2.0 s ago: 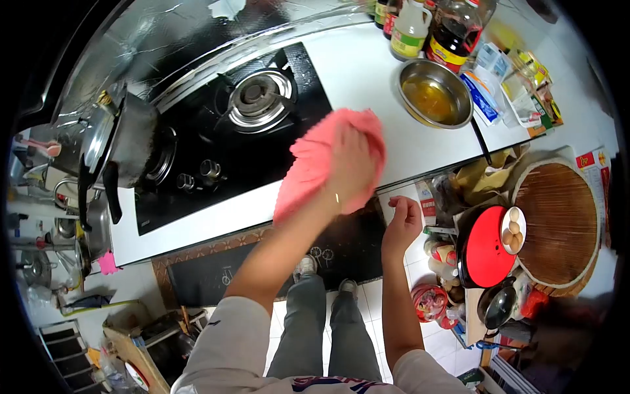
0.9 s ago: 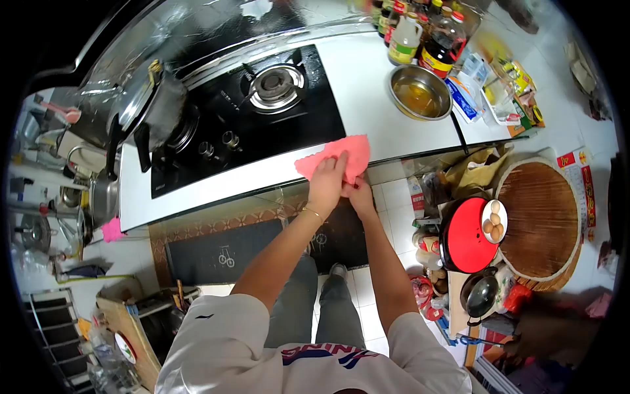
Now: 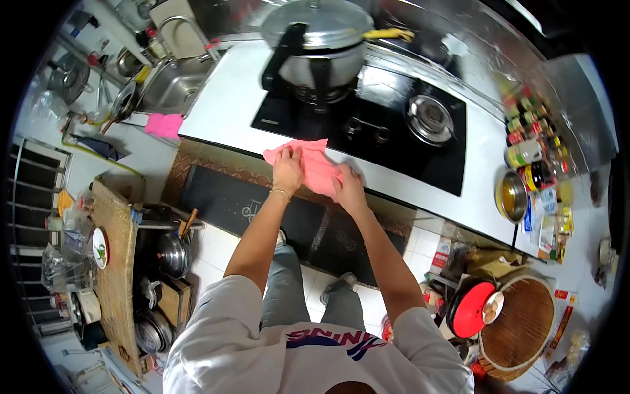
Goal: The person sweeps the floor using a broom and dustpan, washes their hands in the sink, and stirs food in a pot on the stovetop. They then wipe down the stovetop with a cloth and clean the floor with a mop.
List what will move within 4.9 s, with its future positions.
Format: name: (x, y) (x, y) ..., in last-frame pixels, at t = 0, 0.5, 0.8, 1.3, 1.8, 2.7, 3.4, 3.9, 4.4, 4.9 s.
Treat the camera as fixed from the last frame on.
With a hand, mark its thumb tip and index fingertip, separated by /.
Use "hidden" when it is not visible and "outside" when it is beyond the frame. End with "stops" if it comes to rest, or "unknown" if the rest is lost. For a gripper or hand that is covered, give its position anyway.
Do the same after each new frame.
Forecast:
salmon-pink cleaning cloth: (311, 165) (230, 143) (222, 142) (196, 114) (235, 114) (228, 113) (225, 117) stops
left hand: (301, 159)/(298, 148) (216, 125)/(210, 125) (204, 122)/(203, 120) (184, 66)/(184, 63) (212, 124)/(208, 109) (218, 107)/(209, 90) (236, 142)/(233, 118) (271, 171)/(262, 151) (238, 226)/(229, 216) (198, 315)/(201, 317)
right hand: (334, 177)/(338, 172) (245, 153)/(246, 144) (228, 136)/(233, 131) (209, 125)/(215, 121) (229, 139)/(237, 115) (224, 124)/(237, 94) (351, 138)/(361, 121) (349, 130)/(360, 122) (327, 149)/(347, 136) (239, 267)/(250, 259)

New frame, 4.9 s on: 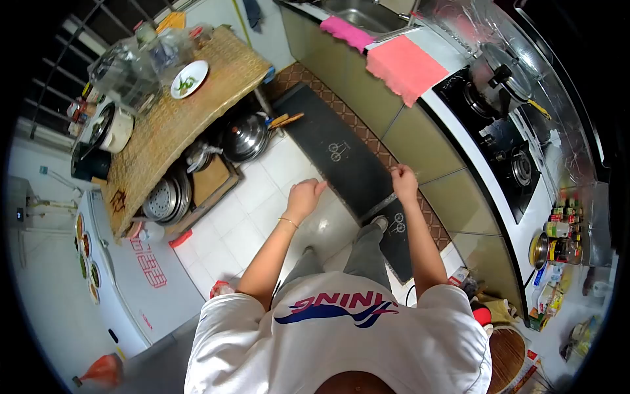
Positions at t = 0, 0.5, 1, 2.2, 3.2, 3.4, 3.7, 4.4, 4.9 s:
white plate with green peppers: (189, 80) (189, 80) (189, 80) (189, 80) (202, 64) (204, 54) stops
left hand: (325, 185)/(317, 191) (268, 222)/(262, 219) (348, 246)/(340, 238) (225, 152)/(220, 151) (201, 81)/(201, 82) (203, 68)/(204, 70) (205, 67)/(205, 69) (218, 79)/(222, 83) (330, 133)/(333, 141)
right hand: (393, 167)/(399, 168) (231, 333)/(247, 303) unknown

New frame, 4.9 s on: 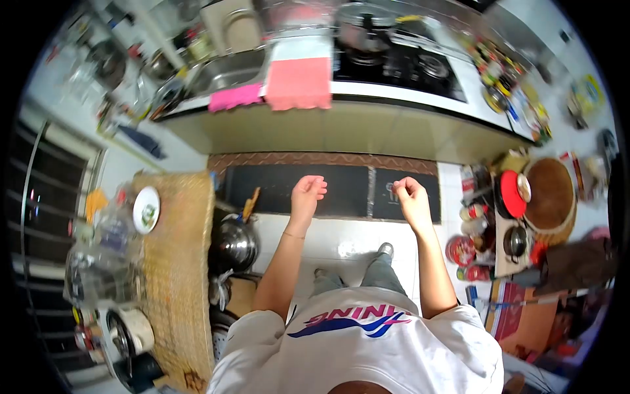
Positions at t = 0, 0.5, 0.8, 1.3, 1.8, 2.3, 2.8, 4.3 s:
blue sponge mop: (492, 303) (492, 303) (492, 303) (492, 303) (492, 303) (492, 303) (551, 301) (507, 301)
left hand: (318, 177)/(324, 181) (494, 189)/(492, 191) (519, 208)/(516, 212) (547, 223)/(543, 226) (550, 263)/(547, 264) (560, 271)/(558, 272) (557, 268)/(554, 269) (527, 264)/(525, 265)
right hand: (397, 184)/(397, 192) (513, 220)/(511, 226) (523, 237)/(519, 243) (546, 252)/(541, 252) (544, 297)/(541, 295) (561, 298)/(560, 301) (565, 298)/(565, 300) (511, 327)/(510, 321)

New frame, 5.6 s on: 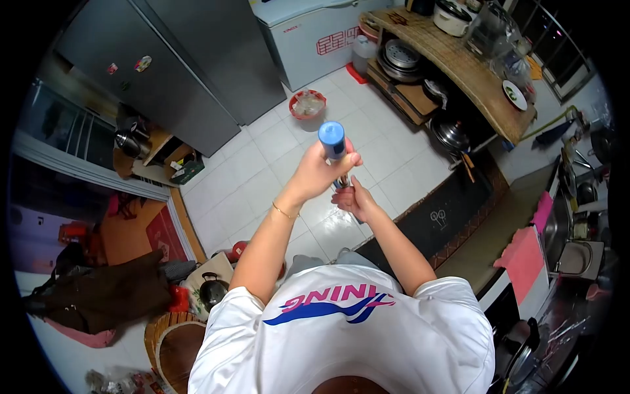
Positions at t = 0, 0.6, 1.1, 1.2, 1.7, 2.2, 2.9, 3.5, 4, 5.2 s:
blue sponge mop: (340, 177) (322, 189) (319, 200) (321, 193) (366, 174) (360, 185) (372, 175) (316, 182) (358, 172) (362, 175)
left hand: (355, 156)/(350, 151) (285, 195)/(304, 180) (221, 152)/(282, 185) (224, 125)/(269, 163) (323, 134)/(319, 148) (307, 179)/(303, 177) (366, 144)/(363, 147) (268, 153)/(266, 153) (346, 149)/(344, 150) (330, 161)/(327, 162)
right hand: (352, 176)/(337, 191) (338, 185)/(324, 196) (339, 182)/(335, 187) (344, 172)/(341, 178) (376, 149)/(374, 152) (364, 165)/(358, 167) (390, 144)/(393, 147) (305, 155)/(310, 160) (374, 141)/(378, 147) (366, 150)/(363, 155)

